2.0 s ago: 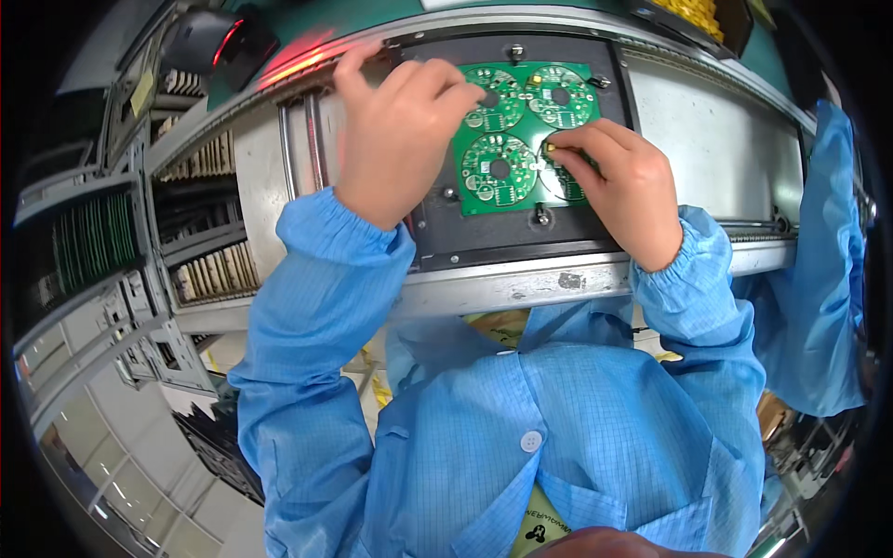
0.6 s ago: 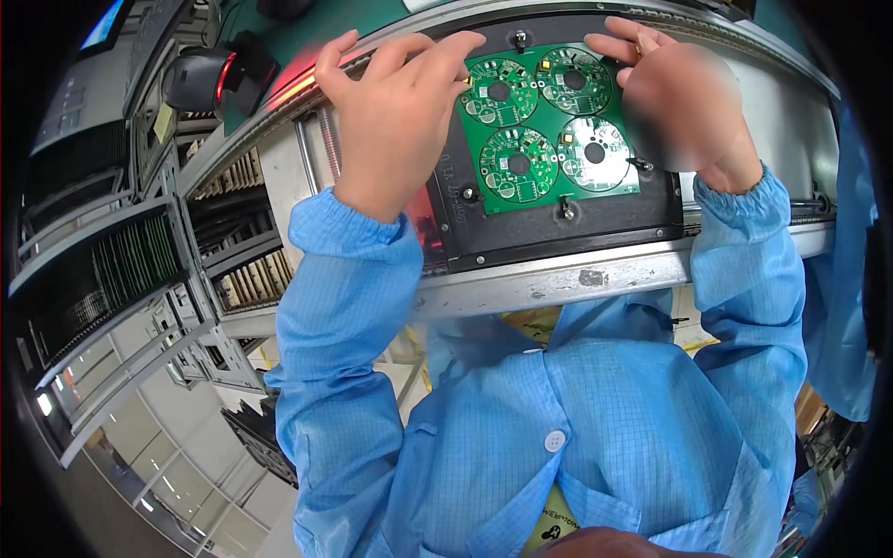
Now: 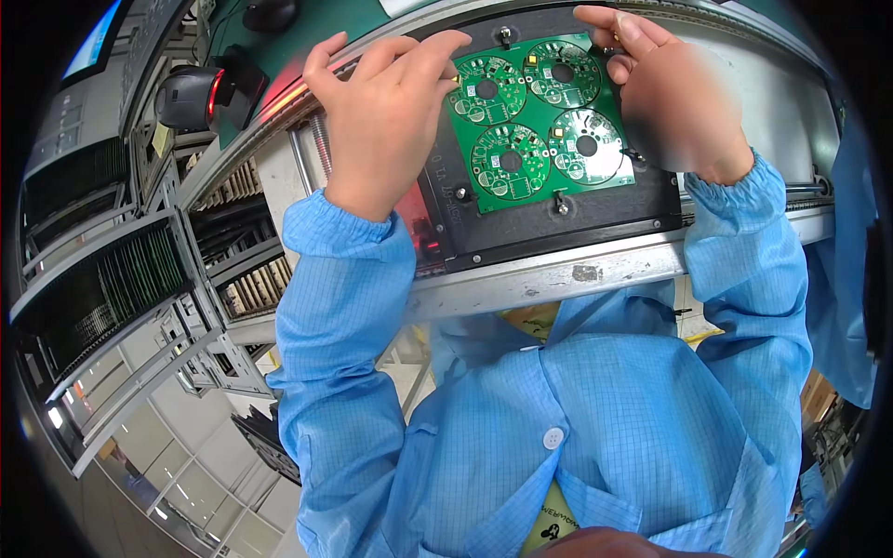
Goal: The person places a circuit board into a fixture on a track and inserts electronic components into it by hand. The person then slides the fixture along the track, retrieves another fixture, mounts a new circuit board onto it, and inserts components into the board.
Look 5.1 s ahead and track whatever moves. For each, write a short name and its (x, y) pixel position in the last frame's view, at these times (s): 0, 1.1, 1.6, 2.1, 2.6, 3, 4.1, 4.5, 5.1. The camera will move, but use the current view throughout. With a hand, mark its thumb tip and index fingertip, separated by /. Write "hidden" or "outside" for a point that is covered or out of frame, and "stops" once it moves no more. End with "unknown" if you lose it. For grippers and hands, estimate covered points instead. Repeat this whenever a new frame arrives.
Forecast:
small yellow and black component: (456, 80) (498, 73) stops
small yellow and black component: (618, 28) (478, 162) (451, 185) (451, 191) (455, 188) (469, 193) (490, 173) (526, 139) (570, 113)
left hand: (452, 76)/(471, 44) (437, 123)/(432, 109) (418, 199)/(413, 191) (410, 209)/(410, 204) (411, 212)/(412, 207) (421, 215)/(421, 212) (456, 197)/(452, 181) (519, 156)/(521, 138) (554, 142)/(582, 120)
right hand: (613, 21)/(579, 23) (496, 166)/(486, 147) (472, 185)/(457, 177) (465, 194)/(453, 186) (466, 192)/(462, 182) (477, 195)/(474, 184) (514, 179)/(509, 159) (610, 119)/(608, 100) unknown

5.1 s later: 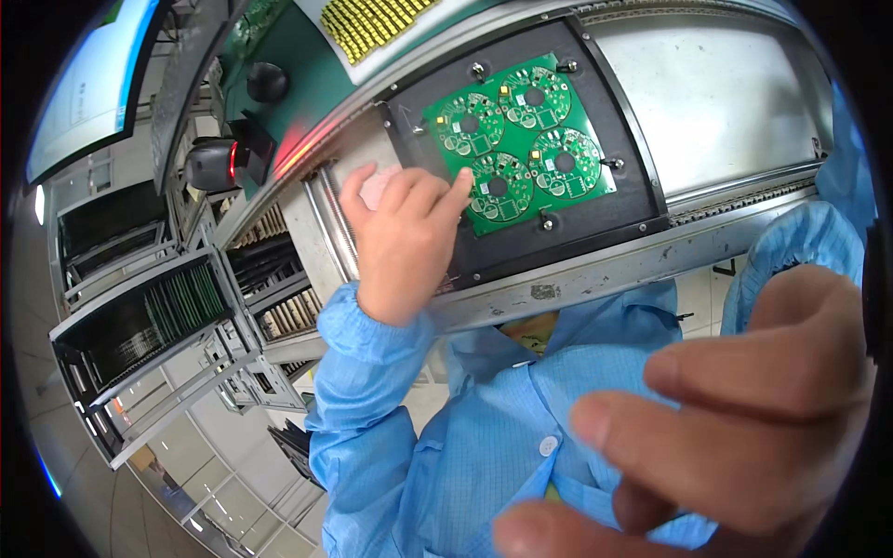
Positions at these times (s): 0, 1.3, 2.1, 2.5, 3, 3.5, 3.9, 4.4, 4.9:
black fixture with green circuit board: (516, 144) (561, 142) (551, 142) (557, 141) (569, 141) (543, 150) (459, 179) (452, 184) (452, 184)
small yellow and black component: (466, 173) (486, 196) (486, 196) (486, 196) (486, 196) (486, 196) (486, 196) hidden hidden
bunch of yellow capacitors: hidden hidden hidden hidden hidden hidden hidden (452, 125) (467, 136)
left hand: (473, 192)/(491, 170) (438, 226)/(447, 185) (451, 223)/(446, 183) (463, 235)/(455, 192) (472, 227)/(468, 184) (433, 257)/(431, 209) (361, 268)/(353, 230) (395, 100)/(486, 94) (410, 105)/(489, 89)

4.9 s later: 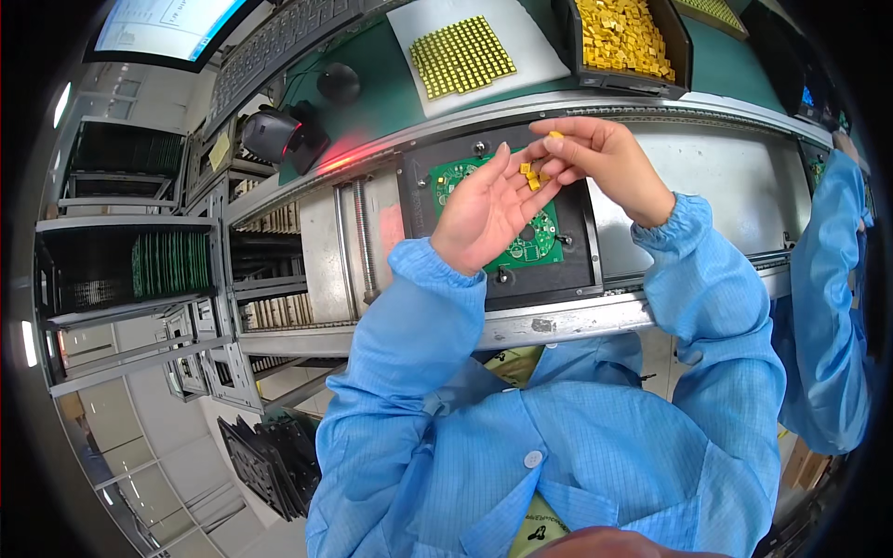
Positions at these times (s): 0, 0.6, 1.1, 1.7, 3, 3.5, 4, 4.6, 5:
bunch of yellow capacitors: (530, 174) (533, 181) (537, 179) (534, 181) hidden hidden hidden (466, 157) (468, 165)
yellow box capacitor: hidden hidden (542, 167) (540, 171) (516, 161) (520, 162) (533, 162) stops
yellow box capacitor: hidden hidden hidden hidden (597, 117) (572, 141) (526, 149) stops
left hand: (501, 142)/(550, 148) (525, 158)/(544, 154) (531, 164)/(547, 161) (529, 167)/(543, 164) (513, 169)/(513, 161) (515, 168)/(520, 162) (475, 150)/(477, 130) (481, 151)/(485, 132) (496, 162)/(497, 151)
right hand: (551, 140)/(532, 130) (609, 83)/(578, 85) (602, 49)/(608, 45) (618, 9)/(605, 20) (597, 115)/(578, 112) (569, 140)/(560, 133) (532, 153)/(524, 141) (537, 154)/(529, 144) (540, 154)/(531, 146)

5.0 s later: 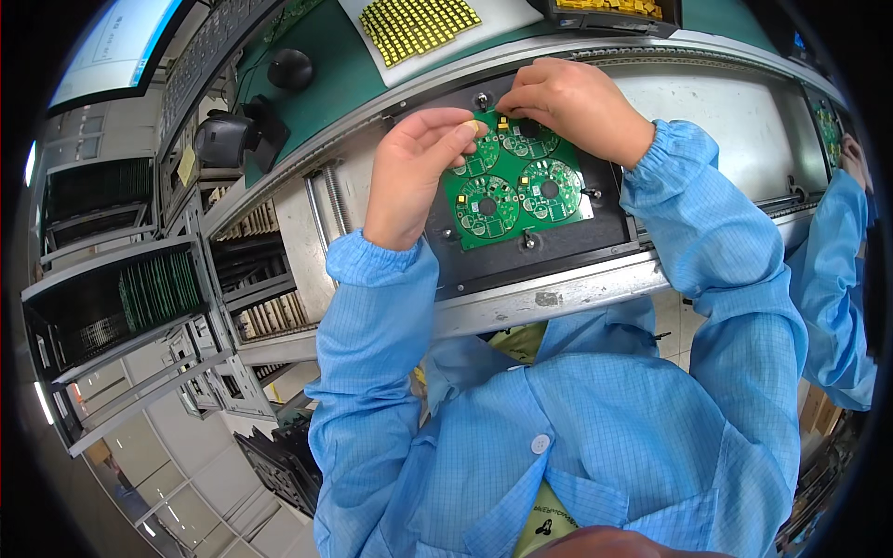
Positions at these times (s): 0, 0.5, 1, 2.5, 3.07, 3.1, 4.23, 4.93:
bunch of yellow capacitors: (433, 139) (438, 151) hidden hidden hidden hidden hidden (285, 171)
yellow box capacitor: (504, 113) (512, 113) (534, 109) stops
yellow box capacitor: (472, 126) (480, 132) (529, 183) (556, 177) stops
yellow box capacitor: hidden hidden hidden (572, 97) (560, 156) (559, 156) (553, 167) (558, 167)
left hand: (466, 131)/(466, 117) (482, 141)/(485, 121) (519, 193)/(523, 178) (537, 185)/(556, 178) (484, 142)/(488, 116) (483, 141)/(489, 117) (471, 150)/(471, 118) (265, 156)/(265, 127)
right hand: (518, 114)/(507, 106) (527, 112)/(509, 95) (612, 65)/(583, 56) (575, 99)/(553, 92) (570, 160)/(558, 146) (570, 161)/(558, 146) (569, 170)/(556, 157) (617, 50)/(607, 27)

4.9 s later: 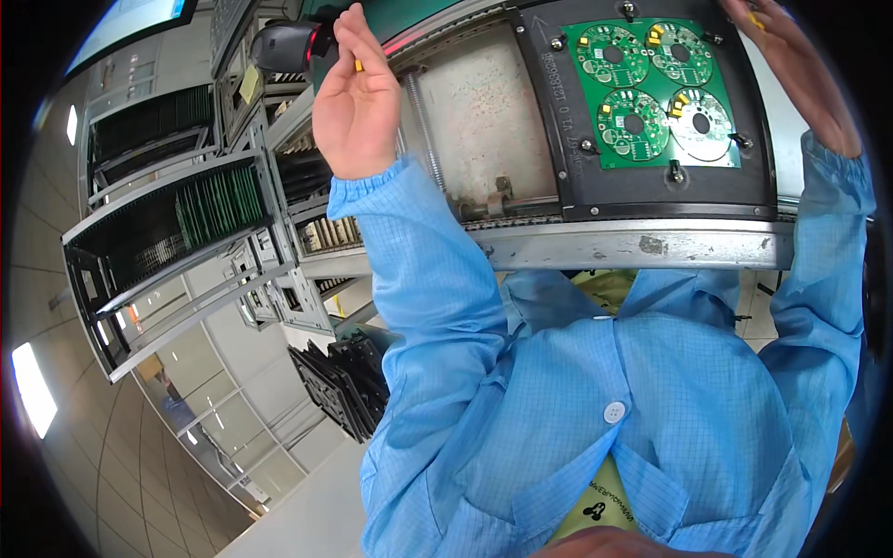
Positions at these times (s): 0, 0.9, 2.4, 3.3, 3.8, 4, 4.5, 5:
bunch of yellow capacitors: (359, 64) (510, 67) hidden hidden hidden hidden hidden hidden
yellow box capacitor: hidden (556, 45) (590, 46) (599, 48) (607, 44) stops
yellow box capacitor: hidden hidden (639, 25) (609, 30) (612, 34) (614, 34) (633, 33) (633, 33)
yellow box capacitor: hidden hidden hidden hidden (542, 37) (558, 31) (614, 82) (650, 108)
left hand: (334, 48)/(333, 18) (556, 52)/(558, 39) (595, 52)/(600, 51) (619, 54)/(622, 52) (558, 33)/(552, 10) (569, 29)/(565, 10) (615, 90)/(620, 84) (641, 115)/(643, 106)

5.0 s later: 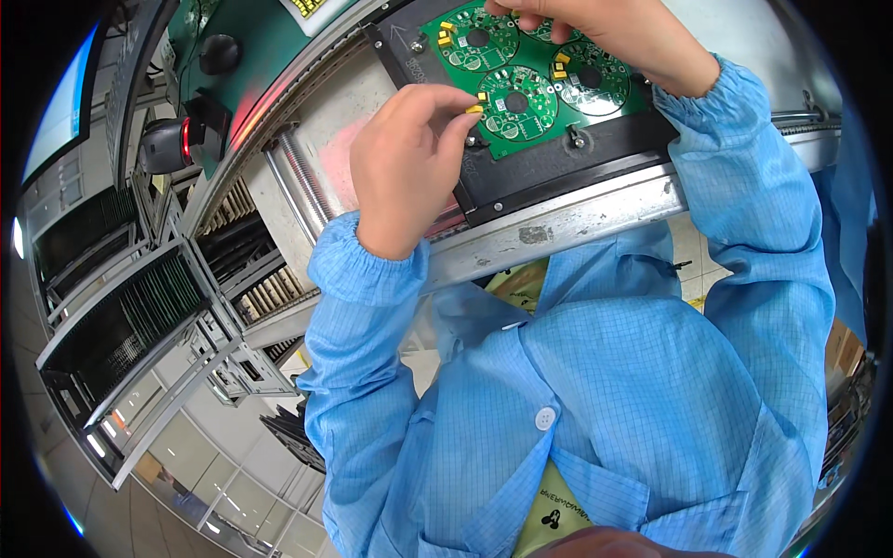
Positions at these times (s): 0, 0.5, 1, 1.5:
yellow box capacitor: (474, 109) (488, 100) (495, 99) (487, 102)
yellow box capacitor: hidden hidden (497, 32) (491, 80)
left hand: (472, 119)/(469, 109) (473, 112)/(471, 102) (476, 112)/(485, 102) (418, 90)/(407, 77)
right hand: outside (499, 2)/(481, 1) (507, 38)/(492, 25) (506, 78)/(490, 64)

